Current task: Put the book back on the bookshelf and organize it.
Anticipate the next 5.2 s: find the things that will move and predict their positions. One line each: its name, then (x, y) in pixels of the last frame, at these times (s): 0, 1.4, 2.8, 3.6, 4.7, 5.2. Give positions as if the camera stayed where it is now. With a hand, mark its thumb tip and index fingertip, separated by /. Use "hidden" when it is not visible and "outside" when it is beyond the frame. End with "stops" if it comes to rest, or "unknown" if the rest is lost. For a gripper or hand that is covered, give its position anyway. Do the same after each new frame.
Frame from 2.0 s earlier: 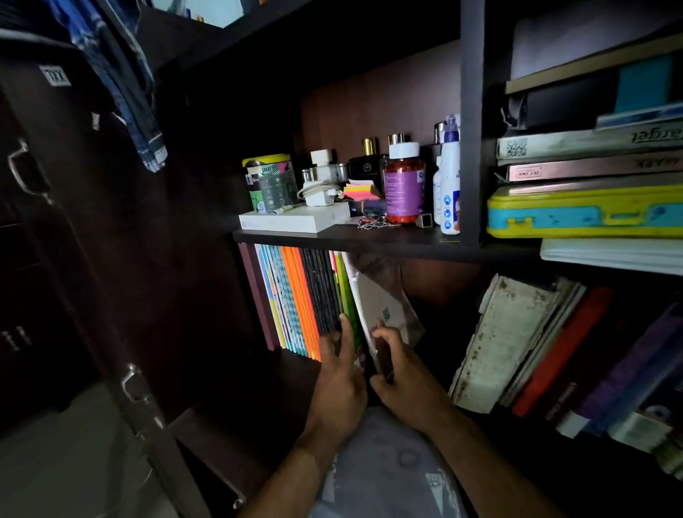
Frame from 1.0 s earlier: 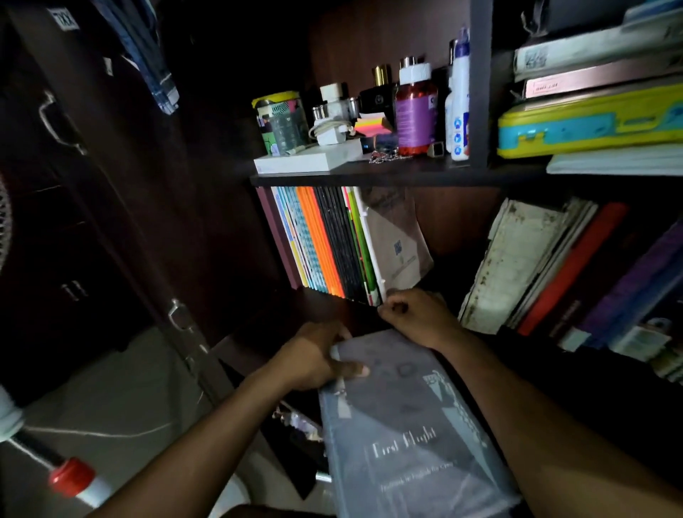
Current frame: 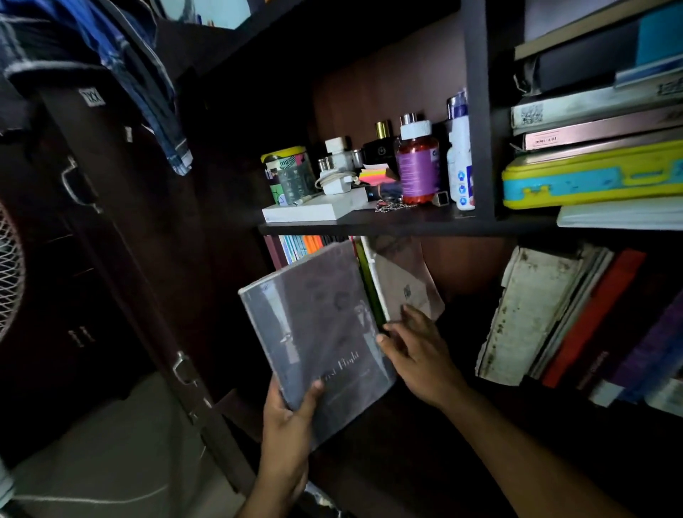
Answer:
grey First Flight textbook: (320, 340) (373, 304) (376, 287) hidden hidden hidden
left hand: (321, 377)/(299, 352) (377, 346)/(368, 314) (384, 338)/(377, 300) unknown
right hand: (380, 333)/(383, 329) (400, 338)/(412, 303) (398, 347)/(401, 313) unknown

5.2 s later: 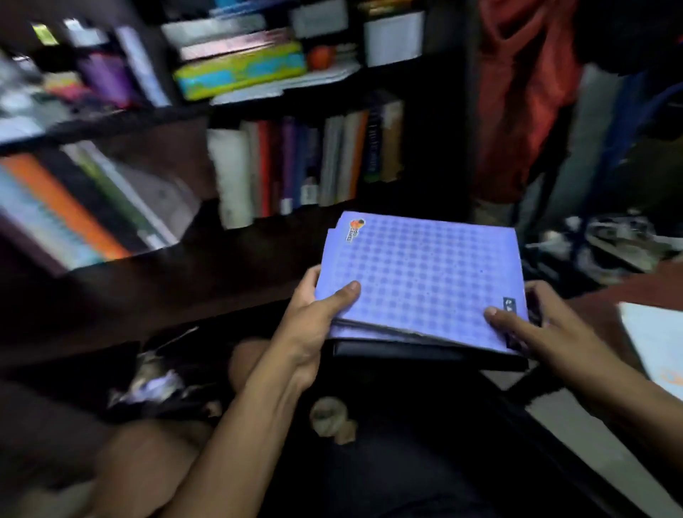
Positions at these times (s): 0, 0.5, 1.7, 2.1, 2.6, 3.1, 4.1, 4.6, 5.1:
purple checked notebook: (427, 278) (135, 297) (155, 295) (92, 305) outside outside outside outside (32, 235)
purple checked notebook: (368, 331) (203, 328) (211, 244) (196, 287) stops
black hardcover diary: (427, 352) (214, 329) (228, 325) (228, 325) hidden hidden hidden hidden hidden
bunch of orange and black notebooks: (80, 205) (80, 205) (80, 205) (80, 205) (60, 184) (75, 190) (99, 188) (116, 185) (120, 188)
left hand: (358, 289)/(348, 273) (138, 331)/(112, 345) (149, 327)/(124, 333) (65, 327)/(47, 322) (18, 303)/outside (22, 296)/outside (19, 296)/outside (25, 296)/(5, 280) (57, 281)/(52, 281)
right hand: (489, 311)/(496, 302) (227, 277)/(241, 246) (227, 279)/(217, 256) (161, 267)/(157, 255) (90, 237)/(53, 219) (104, 242)/(81, 228) (116, 241)/(86, 224) (112, 234)/(104, 220) (101, 248)/(61, 218)

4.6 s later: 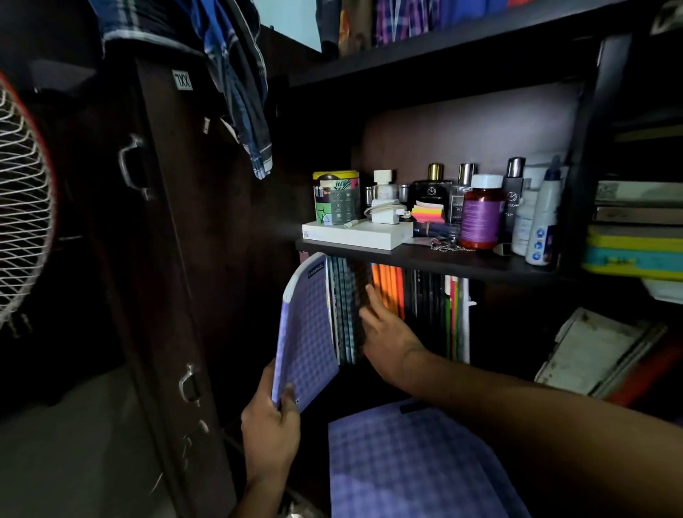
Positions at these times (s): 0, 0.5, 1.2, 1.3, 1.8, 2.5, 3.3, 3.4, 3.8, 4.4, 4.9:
purple checked notebook: (306, 333) (330, 336) (334, 321) (335, 321) (351, 298) stops
purple checked notebook: (416, 468) (416, 468) (416, 468) (416, 468) (416, 468) (386, 461) (309, 341) (305, 345) (283, 339) (321, 339) (317, 342)
bunch of orange and black notebooks: (406, 304) (410, 310) (392, 321) (393, 320) (396, 320) (390, 308) (395, 322) (393, 323) (395, 324) (417, 328) (408, 324)
left hand: (288, 386)/(286, 362) (315, 382)/(310, 374) (333, 361)/(322, 340) (325, 359)/(317, 334) (351, 332)/(343, 332) (375, 427)/(359, 417) (285, 296)/(268, 270) (295, 350)/(286, 337) (285, 379)/(279, 372) (317, 385)/(310, 367) (317, 385)/(305, 369)
right hand: (378, 353)/(377, 333) (362, 364)/(350, 317) (332, 352)/(356, 320) (330, 345)/(354, 319) (341, 339)/(363, 313) (339, 327)/(347, 306) (325, 350)/(343, 327) (324, 354)/(342, 324) (332, 346)/(365, 309) (341, 337)/(383, 306) (341, 344)/(371, 303)

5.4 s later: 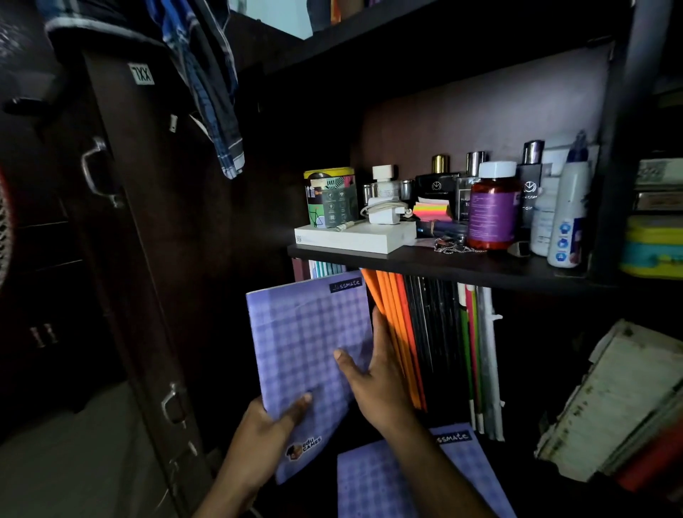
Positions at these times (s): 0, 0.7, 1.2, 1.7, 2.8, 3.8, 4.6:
purple checked notebook: (312, 358) (350, 318) (354, 303) (351, 304) (351, 315) stops
purple checked notebook: (416, 478) (416, 478) (416, 478) (416, 478) outside (265, 374) (331, 334)
bunch of orange and black notebooks: (416, 342) (415, 341) (412, 341) (409, 340) (402, 327) (404, 338) (421, 340)
left hand: (307, 399)/(310, 390) (345, 340)/(330, 315) (359, 311)/(349, 305) (348, 349)/(355, 347) (368, 464)/(361, 446) (266, 398)/(251, 381) (341, 366)/(332, 342)
right hand: (336, 349)/(374, 305) (350, 335)/(375, 304) (344, 339)/(371, 305) (345, 341)/(362, 318) (350, 418)/(357, 401) (332, 361)/(338, 323) (350, 349)/(374, 314)

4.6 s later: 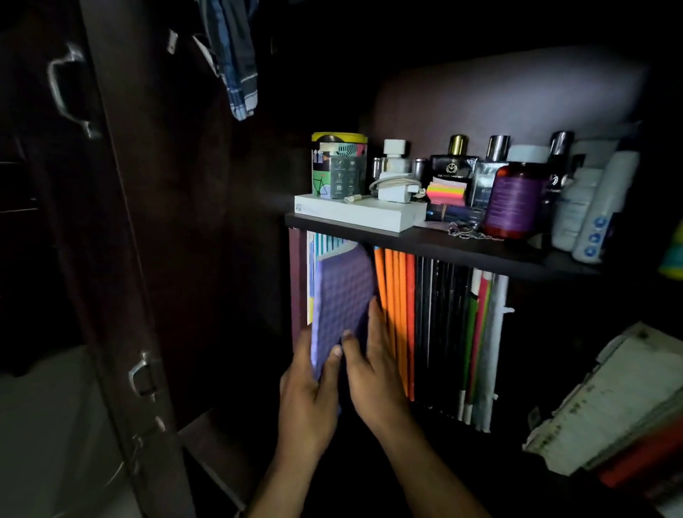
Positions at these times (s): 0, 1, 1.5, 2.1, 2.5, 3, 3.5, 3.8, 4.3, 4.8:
purple checked notebook: (341, 310) (362, 295) (372, 317) hidden hidden hidden hidden hidden hidden hidden
black hardcover diary: hidden hidden outside outside outside outside outside outside (669, 423) (576, 381)
thick book with stained white spine: (603, 397) (603, 397) (603, 397) (603, 397) (603, 397) (599, 383) (579, 383) (535, 365) (511, 354) (513, 355)
left hand: (338, 346)/(331, 320) (361, 346)/(361, 315) outside/(413, 437) outside/(471, 475) (662, 395)/(674, 387) (615, 449)/(552, 381) (579, 442)/(522, 367) (505, 377)/(531, 414) (496, 378)/(474, 386) (498, 407)/(499, 389)
right hand: (346, 330)/(372, 295) (347, 338)/(347, 328) outside/(556, 517) outside outside outside outside outside (628, 487)/(622, 428) (536, 441)/(571, 365)

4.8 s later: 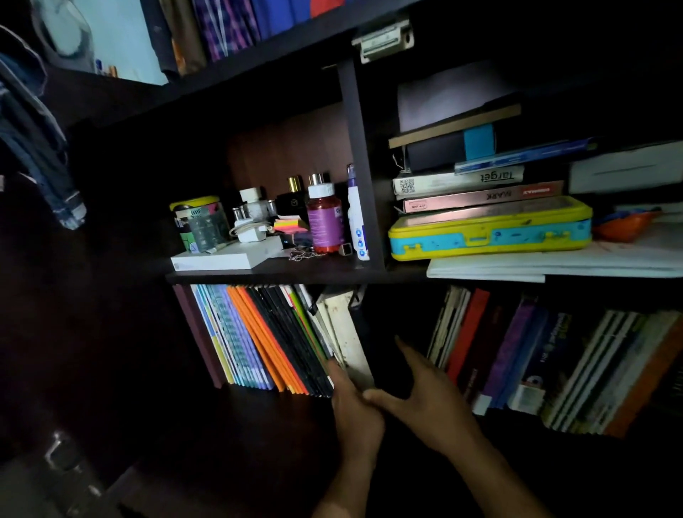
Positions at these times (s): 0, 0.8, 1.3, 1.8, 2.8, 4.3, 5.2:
black hardcover diary: (381, 342) (379, 338) (398, 345) (417, 349) (417, 349) (417, 349) (352, 334)
thick worn book with scribbled white cover: hidden hidden hidden hidden hidden (472, 441) (394, 372)
thick book with stained white spine: (347, 336) (346, 336) (365, 336) (393, 422) hidden (394, 341) (327, 335)
left hand: (360, 377)/(355, 363) (373, 378)/(336, 360) (391, 373)/(352, 342) outside unknown
right hand: (364, 393)/(392, 330) (383, 381)/(386, 343) (390, 420)/(397, 369) outside unknown

